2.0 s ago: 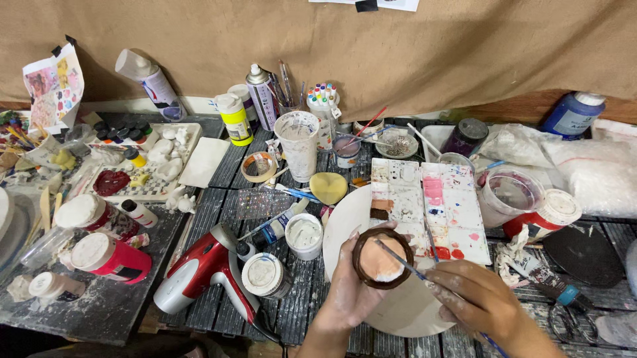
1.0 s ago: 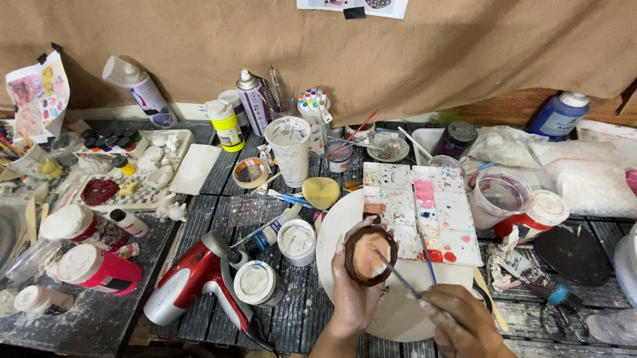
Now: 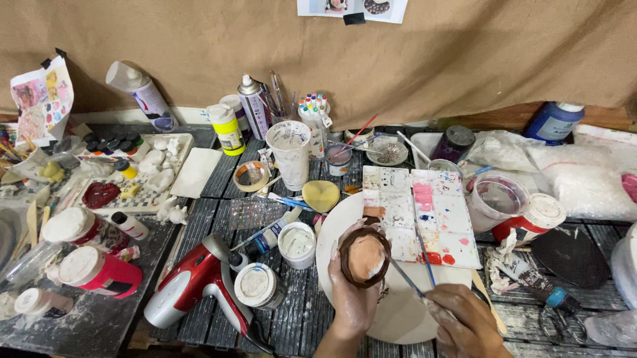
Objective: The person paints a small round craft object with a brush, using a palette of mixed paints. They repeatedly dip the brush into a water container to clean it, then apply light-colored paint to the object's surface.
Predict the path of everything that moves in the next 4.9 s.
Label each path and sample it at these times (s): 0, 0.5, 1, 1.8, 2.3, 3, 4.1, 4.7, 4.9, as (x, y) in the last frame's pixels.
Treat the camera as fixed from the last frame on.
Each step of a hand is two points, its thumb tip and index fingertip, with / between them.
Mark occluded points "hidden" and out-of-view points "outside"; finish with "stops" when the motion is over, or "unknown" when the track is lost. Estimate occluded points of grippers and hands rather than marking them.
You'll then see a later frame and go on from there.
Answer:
round brown-rimmed craft piece with peach center: (364, 258) (365, 253) (362, 250) (361, 249) (334, 239) stops
dark blue-handled paintbrush: (430, 303) (421, 316) (456, 293) (435, 310) (462, 225) (409, 212) (435, 188) (411, 216) (414, 213)
left hand: (336, 248)/(361, 226) (334, 242)/(362, 222) (333, 238)/(365, 219) (332, 238)/(362, 219) (312, 232)/(331, 212) stops
right hand: (430, 315)/(430, 302) (421, 323)/(424, 307) (472, 301)/(447, 290) (438, 306)/(429, 299) (479, 224)/(465, 227) (411, 218)/(408, 210) (438, 182)/(438, 193) (412, 221)/(410, 214) (412, 219)/(411, 214)

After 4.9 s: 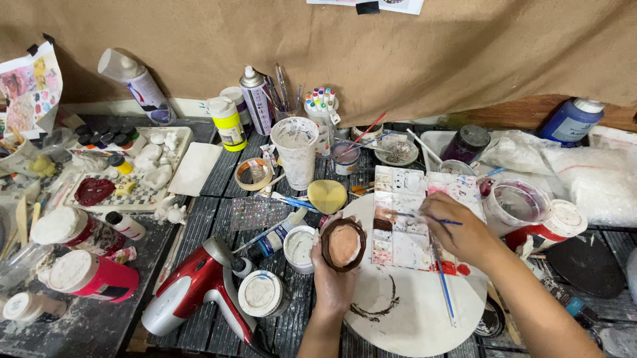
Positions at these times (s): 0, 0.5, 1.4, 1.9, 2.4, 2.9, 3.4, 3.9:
round brown-rimmed craft piece with peach center: (343, 245) (343, 246) (344, 244) (353, 252) (374, 260) stops
dark blue-handled paintbrush: (425, 218) (428, 218) (423, 214) (492, 238) (446, 311) (431, 329) (442, 312) (430, 331)
left hand: (319, 238)/(340, 217) (318, 238)/(340, 217) (319, 237)/(341, 217) (323, 242)/(349, 222) (341, 260)/(365, 229) (340, 260)/(365, 229) (339, 256)/(366, 226) (340, 256)/(371, 230)
right hand: (422, 225)/(422, 219) (426, 220)/(425, 216) (426, 218)/(426, 217) (525, 225)/(507, 220) (459, 334)/(460, 318) (441, 338)/(445, 333) (451, 334)/(451, 323) (452, 332)/(453, 326)

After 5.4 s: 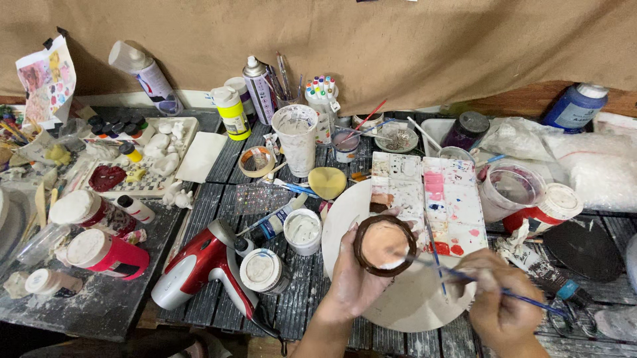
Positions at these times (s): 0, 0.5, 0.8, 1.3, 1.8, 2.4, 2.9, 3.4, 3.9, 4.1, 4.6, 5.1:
round brown-rimmed craft piece with peach center: (384, 246) (384, 247) (383, 247) (385, 248) (395, 260) (396, 260) (397, 262) (398, 263) (398, 262) (397, 261) (389, 255) (337, 224)
dark blue-handled paintbrush: (478, 283) (512, 264) (498, 237) (491, 246) (470, 272) (482, 283) (481, 290) (470, 292) (468, 285) (469, 283) (492, 260) (428, 195)
left hand: (354, 224)/(397, 216) (354, 218)/(400, 216) (353, 222)/(394, 208) (351, 225)/(385, 207) (366, 223)/(410, 219) (368, 222)/(413, 221) (371, 224)/(414, 223) (373, 225)/(416, 224) (374, 228)/(415, 225) (375, 225)/(415, 223) (364, 221)/(404, 216) (307, 209)/(334, 187)
right hand: (482, 277)/(472, 274) (550, 259)/(519, 265) (516, 242)/(504, 236) (513, 238)/(501, 237) (458, 268)/(461, 266) (456, 279)/(462, 273) (455, 281)/(465, 280) (452, 287)/(459, 284) (456, 281)/(462, 279) (457, 281)/(463, 281) (485, 253)/(486, 256) (422, 195)/(422, 194)

